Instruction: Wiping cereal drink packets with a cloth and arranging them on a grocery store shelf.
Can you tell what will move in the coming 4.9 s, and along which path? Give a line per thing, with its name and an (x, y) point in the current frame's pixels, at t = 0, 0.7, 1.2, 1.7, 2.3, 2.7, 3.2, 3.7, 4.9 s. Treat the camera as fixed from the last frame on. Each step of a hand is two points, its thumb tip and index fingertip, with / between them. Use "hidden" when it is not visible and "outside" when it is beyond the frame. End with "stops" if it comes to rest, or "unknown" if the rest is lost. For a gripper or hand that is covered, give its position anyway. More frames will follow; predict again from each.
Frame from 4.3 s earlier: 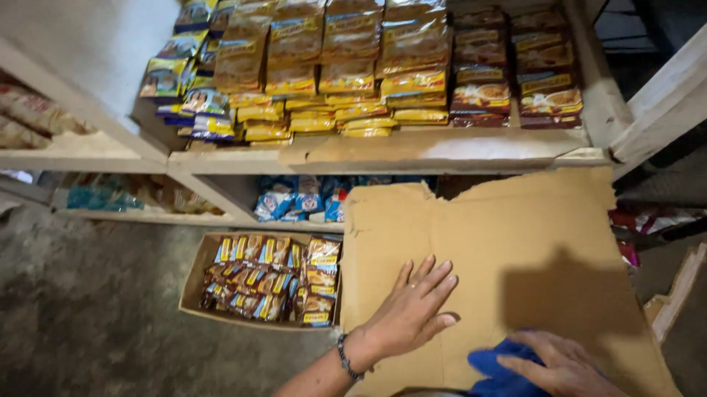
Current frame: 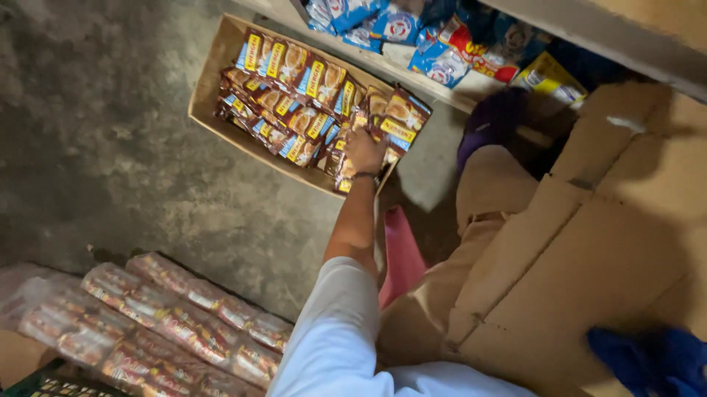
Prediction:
blue cloth: hidden hidden (663, 371) outside outside outside outside outside outside
strip of brown Energen cereal drink packets: (387, 130) (366, 146) hidden outside (671, 395) outside outside outside outside
left hand: (386, 140)/(361, 132) (348, 133)/(339, 134) unknown

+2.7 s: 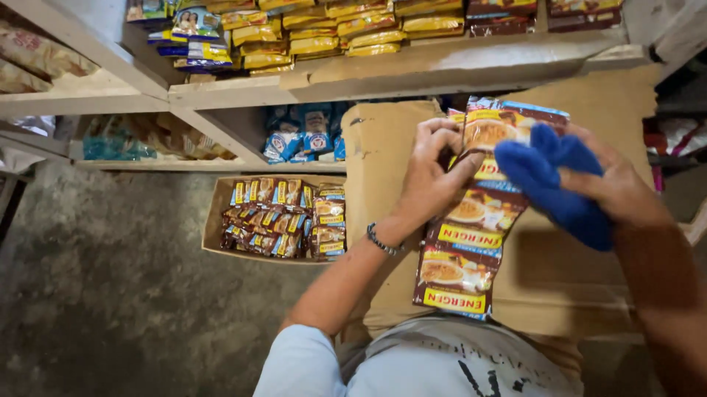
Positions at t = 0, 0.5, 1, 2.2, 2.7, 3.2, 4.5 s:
blue cloth: (556, 182) (537, 210) (552, 192) (529, 107) (518, 120) (468, 158) (436, 190)
strip of brown Energen cereal drink packets: (477, 210) (471, 206) (461, 202) (466, 225) (470, 234) (464, 251) (454, 210)
left hand: (480, 160)/(459, 154) (432, 109)/(486, 117) (453, 98)/(488, 95) (450, 161)/(512, 127) (471, 173)/(529, 152) (430, 154)/(501, 129) (376, 110)/(433, 75)
right hand: (558, 178)/(550, 142) (543, 205)/(523, 174) (554, 182)/(546, 145) (520, 116)/(538, 104) (505, 130)/(524, 115) (466, 184)/(478, 159) (435, 209)/(437, 185)

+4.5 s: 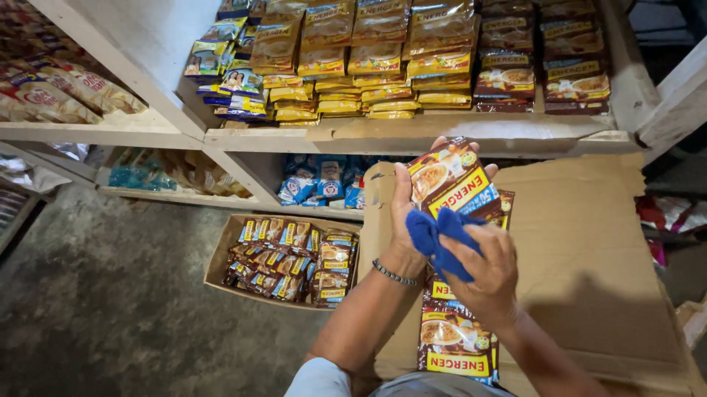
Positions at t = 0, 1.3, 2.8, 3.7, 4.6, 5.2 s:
blue cloth: (444, 239) (527, 266) (453, 170) (493, 189) (550, 195) (512, 197)
strip of brown Energen cereal drink packets: (460, 259) (476, 270) (474, 284) (477, 287) (483, 281) (475, 283)
left hand: (395, 163)/(447, 140) (423, 148)/(502, 165) (442, 182)/(494, 189) (432, 187)/(498, 198) (429, 176)/(512, 193) (443, 197)/(484, 204)
right hand: (442, 257)/(446, 234) (527, 240)/(509, 224) (452, 181)/(459, 167) (490, 208)/(500, 192) (548, 190)/(565, 187) (510, 200)/(521, 187)

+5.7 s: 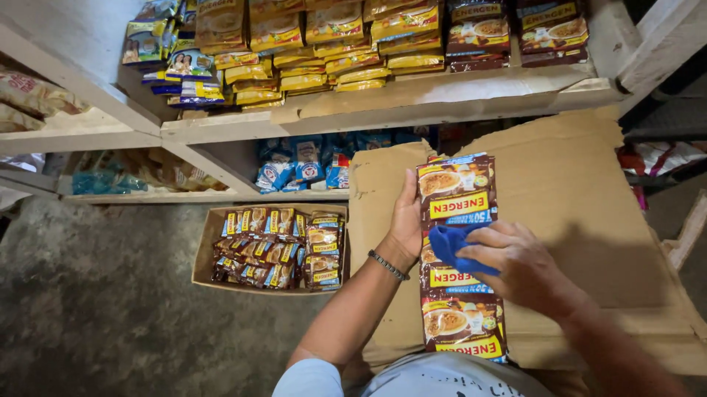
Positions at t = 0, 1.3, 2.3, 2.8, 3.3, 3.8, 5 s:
blue cloth: (458, 248) (422, 179) (443, 252) (443, 227) (410, 245) (542, 215) (585, 187)
strip of brown Energen cereal drink packets: (460, 262) (463, 259) (462, 252) (466, 258) (467, 256) (470, 254) (491, 230)
left hand: (410, 169)/(460, 170) (426, 175)/(458, 180) (411, 168)/(474, 172) (417, 171)/(464, 171) (419, 167)/(478, 172) (422, 180)/(474, 188) (460, 156)/(499, 166)
right hand: (475, 276)/(462, 254) (425, 189)/(419, 175) (457, 283)/(442, 260) (461, 249)/(445, 231) (425, 266)/(411, 248) (550, 230)/(550, 212) (592, 189)/(605, 178)

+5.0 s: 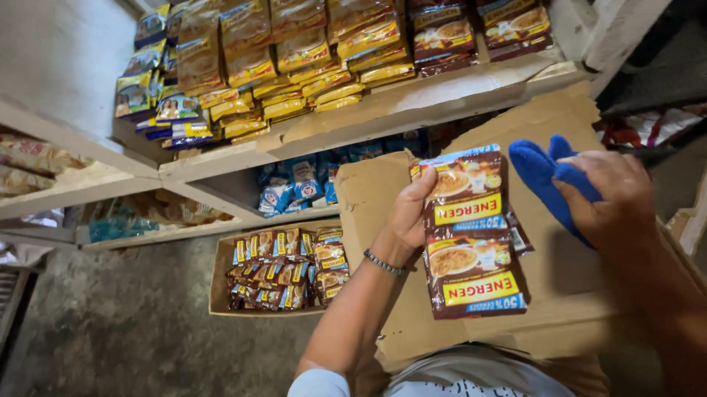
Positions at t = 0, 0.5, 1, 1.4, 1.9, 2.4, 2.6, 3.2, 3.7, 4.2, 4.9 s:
blue cloth: (552, 179) (429, 172) (412, 220) (455, 143) (474, 223) (403, 221) (413, 230) (526, 162) (418, 202) (509, 199) (510, 206)
strip of brown Energen cereal drink packets: (472, 232) (465, 239) (466, 233) (464, 232) (461, 231) (459, 231) (459, 234) (462, 236) (463, 240) (460, 236) (452, 258)
left hand: (430, 165)/(470, 169) (400, 175)/(440, 170) (384, 174)/(445, 173) (386, 178)/(452, 173) (386, 179)/(454, 175) (384, 179)/(441, 179) (378, 183)/(444, 178) (390, 180)/(456, 177) (382, 182)/(440, 177) (393, 172)/(450, 168) (434, 294)/(451, 291)
right hand: (559, 179)/(569, 167) (426, 186)/(428, 171) (438, 236)/(419, 224) (456, 156)/(459, 142) (496, 241)/(478, 226) (423, 242)/(405, 236) (438, 249)/(421, 239) (535, 185)/(525, 166) (428, 230)/(415, 208) (521, 226)/(512, 209) (517, 225)/(514, 207)

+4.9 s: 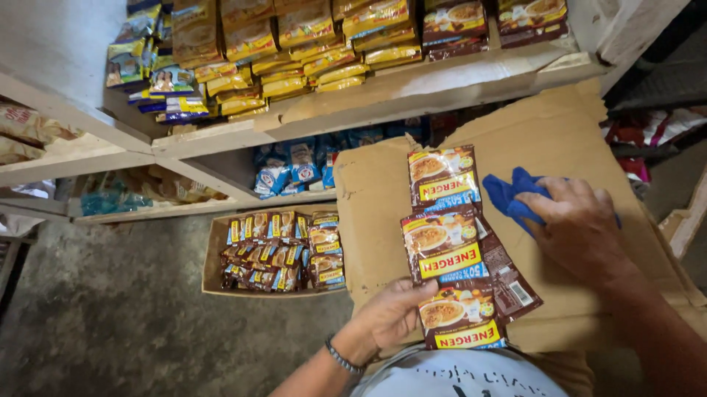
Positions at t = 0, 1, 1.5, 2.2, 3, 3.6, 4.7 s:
blue cloth: (517, 196) (465, 172) (526, 223) (576, 171) (420, 205) (426, 159) (474, 152)
strip of brown Energen cereal drink packets: (453, 248) (446, 254) (425, 256) (464, 231) (461, 234) (463, 226) (463, 233)
left hand: (432, 284)/(449, 281) (427, 315)/(447, 303) (368, 263)/(396, 219) (453, 189)/(470, 182) (425, 152)/(473, 149) (429, 160)/(461, 158) (427, 155)/(465, 154)
right hand: (523, 217)/(521, 198) (445, 168)/(441, 147) (478, 227)/(458, 208) (568, 155)/(551, 138) (436, 224)/(407, 202) (430, 179)/(425, 153) (481, 156)/(489, 136)

